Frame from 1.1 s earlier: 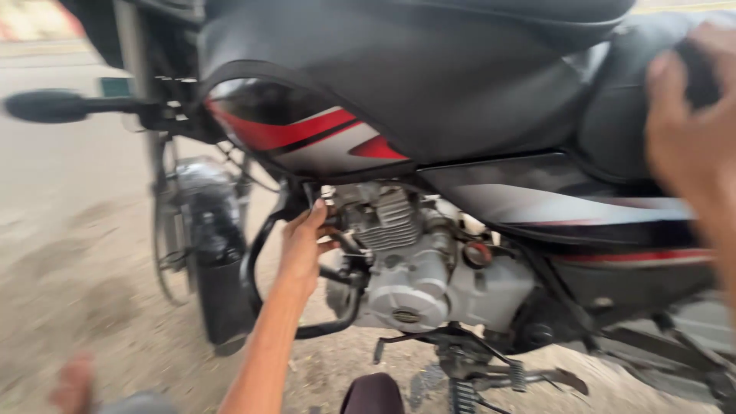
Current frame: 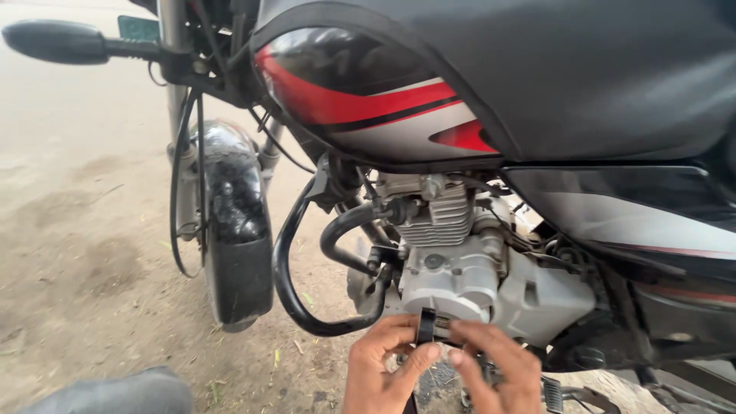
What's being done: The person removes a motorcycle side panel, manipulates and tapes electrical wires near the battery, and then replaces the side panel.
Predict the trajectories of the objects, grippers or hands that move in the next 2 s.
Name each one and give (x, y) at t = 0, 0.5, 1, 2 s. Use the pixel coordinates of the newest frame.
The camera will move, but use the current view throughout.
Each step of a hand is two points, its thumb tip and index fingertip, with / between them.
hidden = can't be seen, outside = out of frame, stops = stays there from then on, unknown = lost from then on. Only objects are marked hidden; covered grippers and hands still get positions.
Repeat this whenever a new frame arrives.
roll of black electrical tape: (425, 327) (427, 351) hidden hidden
strip of black tape: hidden hidden (537, 321) (434, 344)
left hand: (433, 344)/(435, 333) (435, 382)/(417, 370) (386, 360)/(402, 374) (428, 359)/(430, 369)
right hand: (453, 349)/(455, 323) (447, 334)/(444, 335) (500, 276)/(493, 293) (466, 344)/(456, 338)

